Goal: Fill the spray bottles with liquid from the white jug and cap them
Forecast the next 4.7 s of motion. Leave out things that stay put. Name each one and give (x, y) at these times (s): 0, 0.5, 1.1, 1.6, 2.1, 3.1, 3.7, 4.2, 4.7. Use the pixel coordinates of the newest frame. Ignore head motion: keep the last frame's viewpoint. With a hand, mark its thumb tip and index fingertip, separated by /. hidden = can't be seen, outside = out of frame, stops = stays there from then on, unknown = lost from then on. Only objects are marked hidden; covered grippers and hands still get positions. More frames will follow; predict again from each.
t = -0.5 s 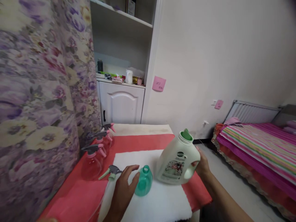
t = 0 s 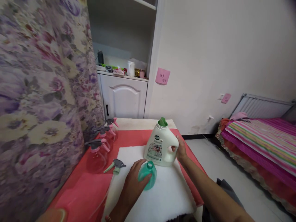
green translucent bottle: (148, 176) (148, 177) (148, 179) (147, 177) (147, 177) hidden (151, 188) stops
grey and green spray head: (117, 165) (117, 165) (118, 168) (118, 166) (113, 161) (114, 150) (134, 151) (147, 153) (138, 151)
left hand: (147, 174)/(147, 161) (145, 173)/(144, 163) (118, 176)/(117, 169) (116, 174)/(117, 169) (114, 166)/(112, 163) (124, 159)/(120, 148) (141, 160)/(138, 149) (155, 163)/(151, 154) (147, 162)/(144, 152)
right hand: (178, 136)/(175, 146) (185, 151)/(183, 149) (148, 193)/(154, 165) (146, 190)/(152, 163) (146, 189)/(151, 165) unknown

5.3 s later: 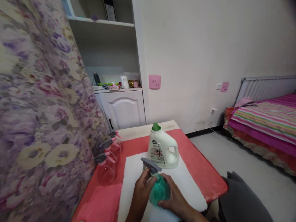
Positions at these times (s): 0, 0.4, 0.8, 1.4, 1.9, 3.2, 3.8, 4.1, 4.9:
green translucent bottle: (159, 191) (160, 191) (158, 195) (160, 201) (158, 208) (157, 205) (157, 203) (157, 204) (155, 207)
grey and green spray head: (152, 166) (155, 170) (147, 166) (146, 169) (145, 170) (144, 171) (142, 171) stops
left hand: (156, 176)/(155, 168) (158, 178)/(156, 171) (151, 175)/(152, 168) (149, 175)/(150, 171) (146, 177)/(150, 172) (144, 179)/(148, 174) (144, 180)/(146, 174) stops
right hand: (161, 205)/(160, 175) (161, 206)/(162, 175) (156, 206)/(158, 176) (160, 213)/(159, 180) (165, 214)/(155, 193) (165, 212)/(155, 194) (163, 211)/(155, 193) (165, 203)/(154, 193) (157, 215)/(154, 187)

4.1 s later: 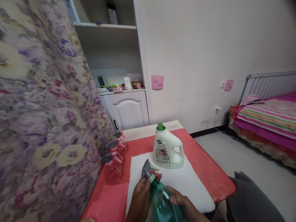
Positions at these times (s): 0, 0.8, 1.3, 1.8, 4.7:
green translucent bottle: (164, 203) (163, 205) (164, 206) (162, 205) (159, 193)
right hand: (172, 202)/(161, 192) (165, 213)/(160, 186) (171, 205)/(161, 193) (171, 193)/(158, 195) (168, 184)/(153, 188)

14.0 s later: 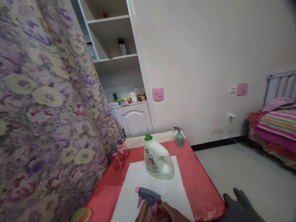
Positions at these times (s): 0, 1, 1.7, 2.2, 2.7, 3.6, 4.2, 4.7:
pink translucent bottle: (160, 216) outside outside (161, 221) (161, 220) hidden hidden (146, 195)
grey and pink spray head: hidden (150, 198) (139, 196) (120, 200) (97, 201) (131, 175) (130, 176) (127, 175)
right hand: outside/(152, 211) outside/(151, 214) outside/(153, 211) outside/(157, 205) outside/(157, 204) unknown

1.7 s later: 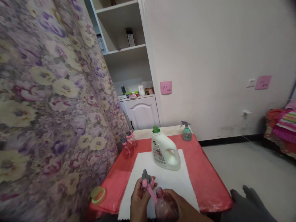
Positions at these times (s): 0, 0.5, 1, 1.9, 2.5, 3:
pink translucent bottle: (166, 207) (166, 205) (167, 204) hidden hidden (153, 181)
grey and pink spray head: (148, 181) (130, 182) (110, 181) (138, 163) (138, 163) (135, 162)
left hand: (151, 185)/(148, 178) (141, 182)/(139, 176) (123, 176)/(119, 175) (137, 167)/(136, 166) (136, 171)/(136, 166) (139, 173)/(139, 170)
right hand: outside/(160, 195) outside/(163, 191) outside/(163, 190) unknown

